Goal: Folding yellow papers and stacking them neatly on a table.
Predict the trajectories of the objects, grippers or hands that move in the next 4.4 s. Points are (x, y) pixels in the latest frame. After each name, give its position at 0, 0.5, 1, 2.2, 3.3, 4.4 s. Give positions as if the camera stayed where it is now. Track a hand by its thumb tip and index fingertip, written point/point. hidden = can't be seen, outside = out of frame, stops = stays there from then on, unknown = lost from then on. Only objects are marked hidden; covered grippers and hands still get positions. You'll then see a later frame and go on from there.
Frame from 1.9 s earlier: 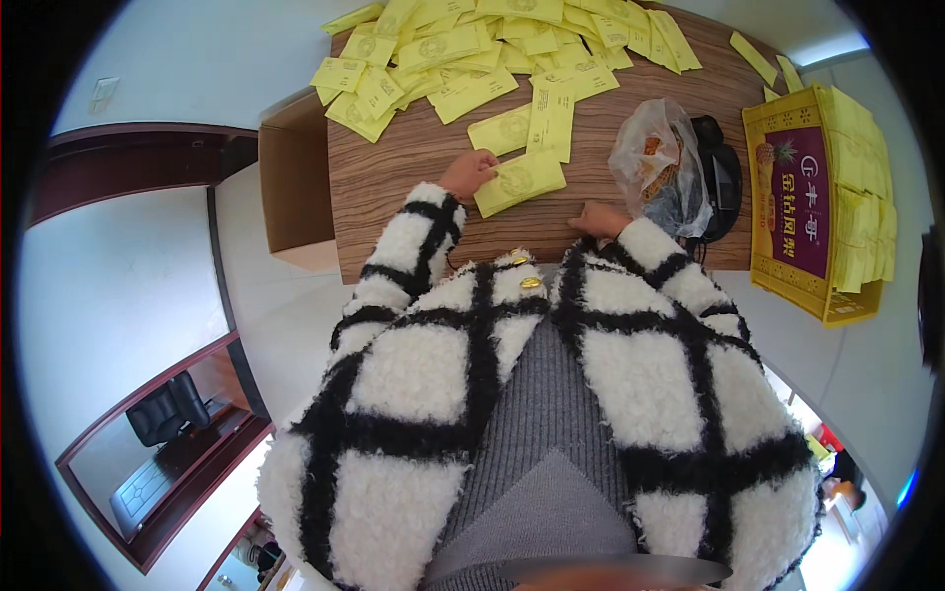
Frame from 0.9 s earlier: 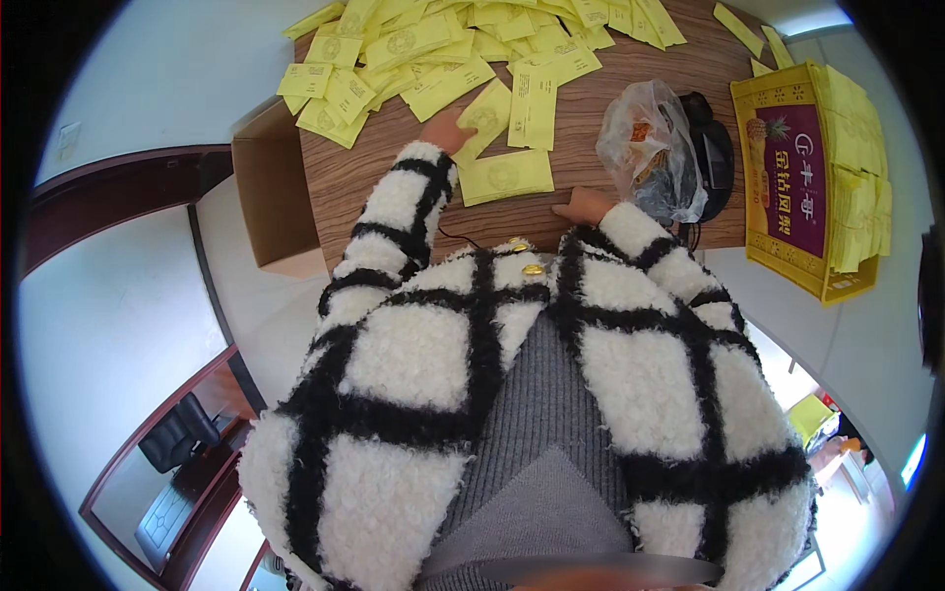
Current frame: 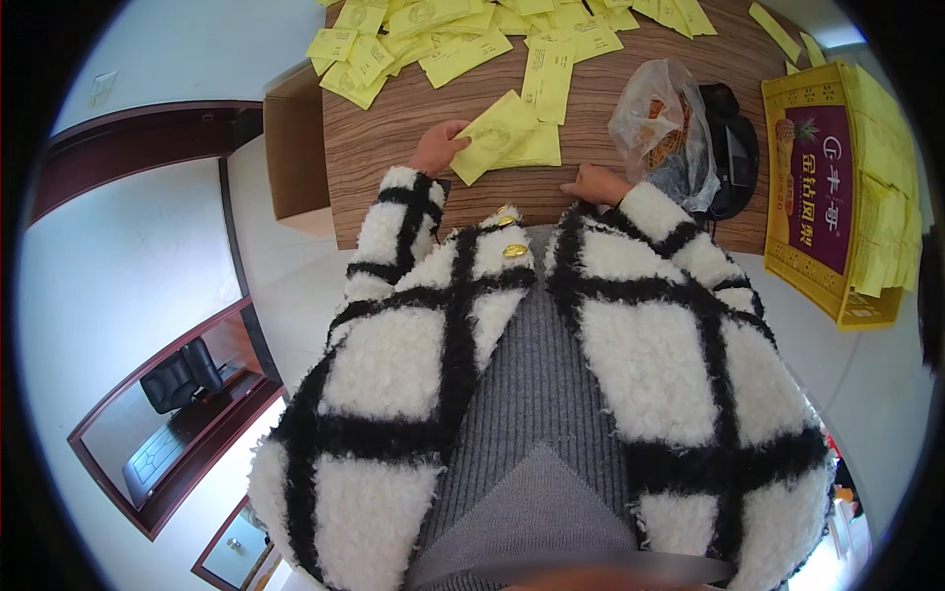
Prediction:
folded yellow paper: (495, 136) (518, 124) (505, 114) (505, 114) hidden hidden
folded yellow paper: (548, 81) (548, 81) (538, 76) (503, 89) (506, 128) (504, 125)
left hand: (468, 141)/(472, 128) (500, 148)/(499, 109) (502, 155)/(508, 109) (475, 89)/(471, 82) (464, 128)/(460, 122) (456, 74)/(433, 47)
right hand: (560, 188)/(581, 184) (561, 176)/(577, 176) (535, 93)/(568, 71) (533, 102)/(529, 95) (539, 121)/(553, 125) (555, 108)/(555, 125)

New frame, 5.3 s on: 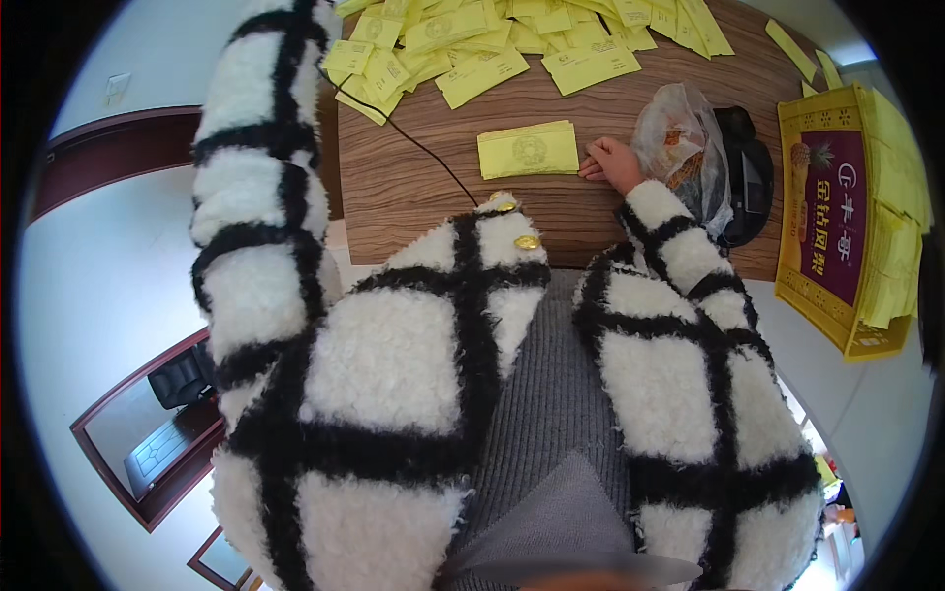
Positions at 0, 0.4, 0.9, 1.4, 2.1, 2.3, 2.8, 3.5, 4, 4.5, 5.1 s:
folded yellow paper: (481, 77) (481, 77) (490, 57) (491, 85) (517, 160) (518, 155) stops
folded yellow paper: (591, 66) (591, 66) (591, 66) (591, 66) (591, 66) (591, 66) (591, 66) (591, 66) (589, 66) (589, 84) (575, 84)
left hand: outside outside (486, 82)/(467, 45) (489, 98)/(476, 81) (510, 180)/(507, 162) (509, 177)/(502, 135) (510, 177)/(512, 128) (512, 174)/(513, 122) (522, 178)/(523, 126) (519, 174)/(516, 121) (525, 177)/(500, 121)
right hand: (589, 144)/(586, 153) (588, 139)/(586, 148) (581, 131)/(580, 140) (579, 136)/(579, 146) (566, 153)/(565, 160) (564, 147)/(564, 155) (571, 148)/(571, 158) (567, 128)/(572, 138) (569, 93)/(575, 59) (573, 117)/(578, 85) (511, 162)/(509, 124)

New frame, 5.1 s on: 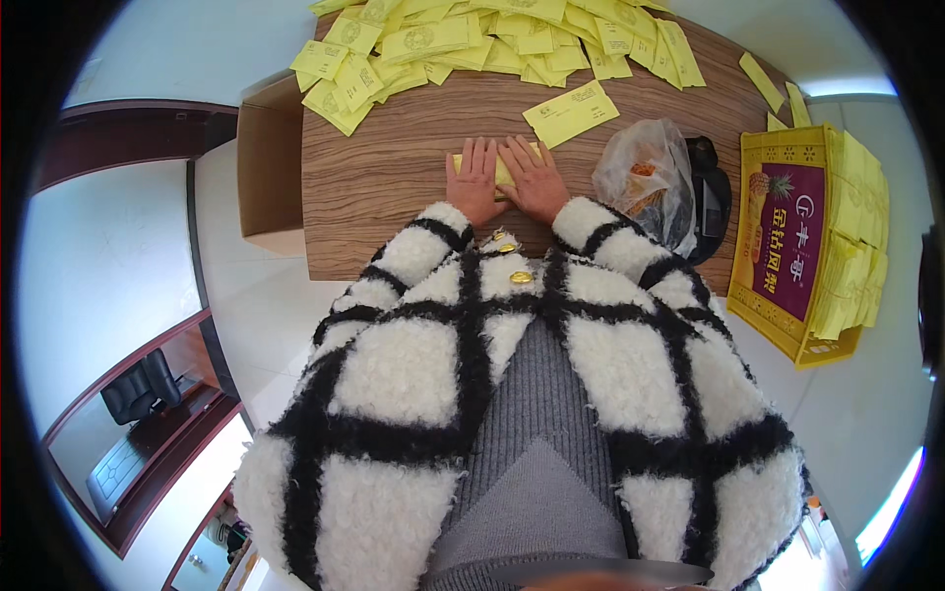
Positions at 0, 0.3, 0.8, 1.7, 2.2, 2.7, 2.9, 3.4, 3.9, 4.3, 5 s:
folded yellow paper: (570, 114) (570, 114) (570, 114) (570, 114) (570, 114) (570, 114) (570, 114) (591, 101) (586, 111) (576, 119) (501, 162)
right hand: (501, 183)/(503, 145) (500, 187)/(504, 147) (505, 185)/(509, 144) (519, 200)/(525, 158) (524, 193)/(514, 147) (522, 189)/(518, 139) (526, 161)/(538, 125) (567, 109)/(614, 96) (571, 127)/(622, 108) (567, 138)/(583, 130) (534, 173)/(515, 161)

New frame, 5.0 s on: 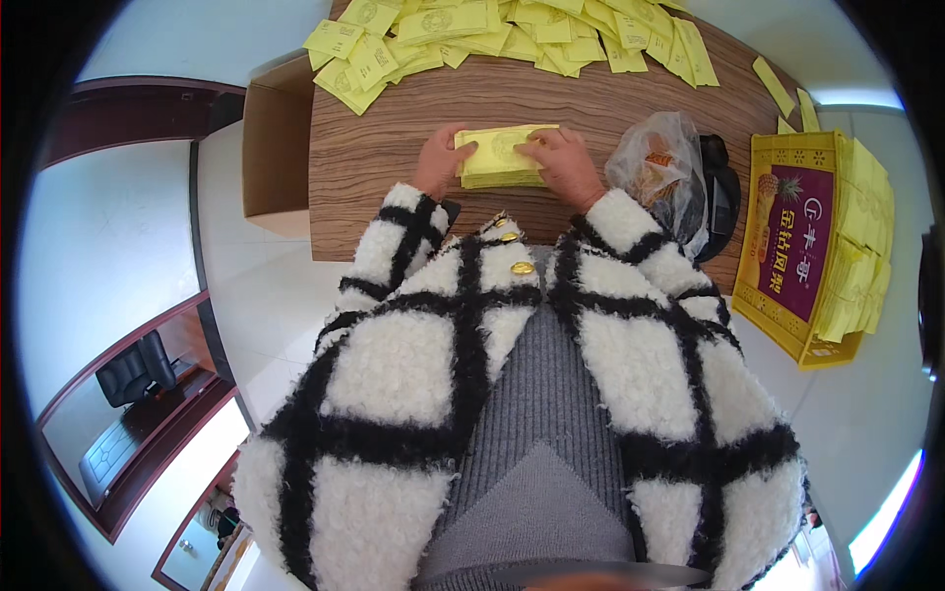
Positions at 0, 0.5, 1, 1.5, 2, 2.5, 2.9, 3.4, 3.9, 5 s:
folded yellow paper: (506, 149) (511, 161) (521, 163) stops
folded yellow paper: (695, 52) (695, 52) (695, 52) (695, 52) (695, 52) (683, 22) (662, 20) (631, 57) (618, 67) (510, 146)
left hand: (472, 143)/(471, 130) (474, 154)/(469, 140) (514, 182)/(507, 119) (519, 178)/(524, 124) (518, 162)/(522, 111) (511, 140)/(515, 92) (513, 140)/(519, 91) (506, 170)/(509, 121) (501, 199)/(496, 135) (475, 159)/(473, 141)
right hand: (541, 160)/(522, 147) (565, 156)/(565, 130) (514, 177)/(517, 124) (527, 172)/(538, 124) (637, 37)/(654, 34) (672, 21)/(704, 24) (653, 28)/(677, 18) (618, 64)/(631, 53) (614, 60)/(613, 59) (547, 131)/(547, 128)

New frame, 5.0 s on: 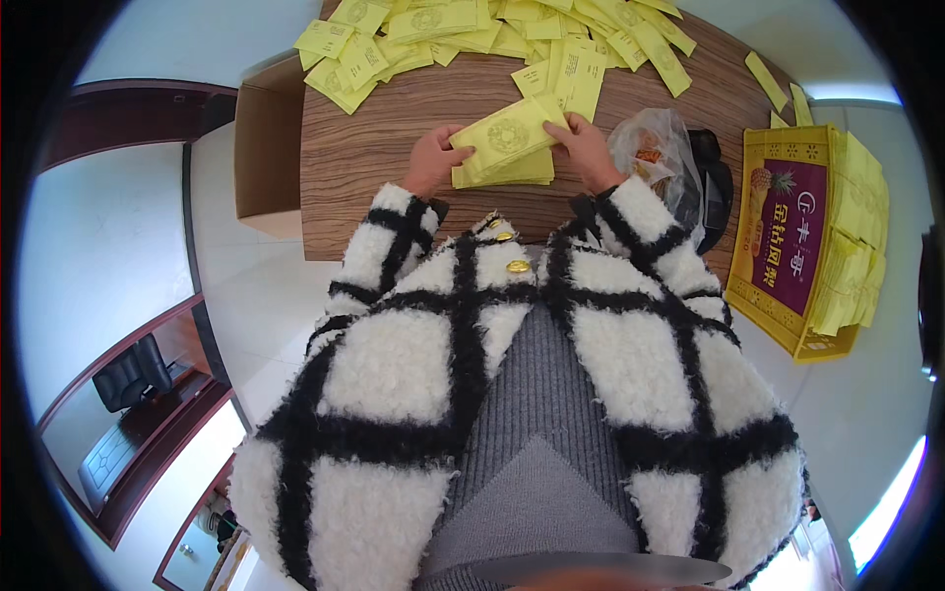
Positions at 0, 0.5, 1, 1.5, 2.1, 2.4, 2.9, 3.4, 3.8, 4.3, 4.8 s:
folded yellow paper: (508, 136) (501, 160) (512, 152) (522, 167) (522, 167) (522, 167) (522, 167) hidden hidden hidden hidden
folded yellow paper: (580, 83) (580, 83) (580, 83) (586, 87) (531, 86) (497, 141) (505, 149) (501, 159) stops
left hand: (472, 152)/(470, 135) (467, 157)/(455, 140) (462, 157)/(455, 139) (457, 158)/(449, 142) (450, 120)/(456, 121) (459, 128)/(473, 127) (471, 155)/(475, 135) (460, 153)/(455, 142) stops
right hand: (544, 124)/(543, 122) (541, 160)/(551, 164) (557, 138)/(563, 144) (577, 111)/(606, 106) (556, 120)/(551, 112) (547, 143)/(532, 131) (549, 132)/(548, 127) (540, 153)/(551, 155) (563, 124)/(573, 126) (575, 100)/(588, 107) (565, 88)/(581, 88)

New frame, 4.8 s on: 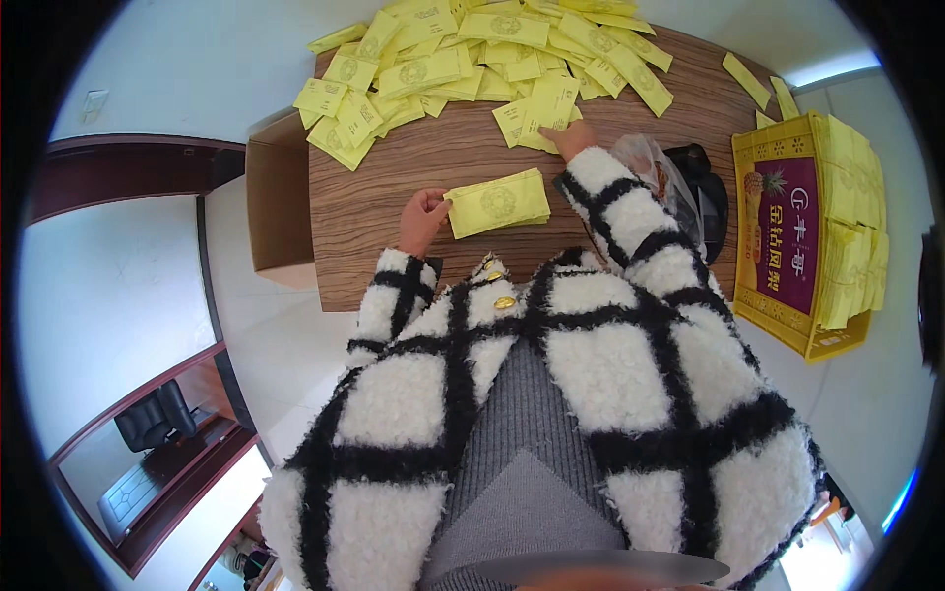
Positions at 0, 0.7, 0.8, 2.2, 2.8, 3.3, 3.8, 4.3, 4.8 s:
folded yellow paper: (549, 112) (458, 176) (454, 178) (473, 211) (494, 204) stops
folded yellow paper: (511, 121) (511, 121) (511, 121) (511, 121) (511, 121) (523, 112) (511, 116) (479, 132) (429, 157)
left hand: (449, 202)/(445, 193) (446, 178)/(455, 177) (448, 182)/(454, 179) (456, 204)/(431, 196) (494, 228)/(494, 175) (494, 218)/(498, 183) (498, 217)/(502, 183) (512, 205)/(483, 149) (441, 147)/(438, 139)
right hand: (541, 130)/(557, 127) (521, 170)/(513, 160) (519, 172)/(510, 161) (540, 175)/(545, 184) (538, 154)/(544, 155) (549, 120)/(574, 99) (547, 122)/(561, 113) (517, 123)/(521, 125) (511, 130)/(508, 137)

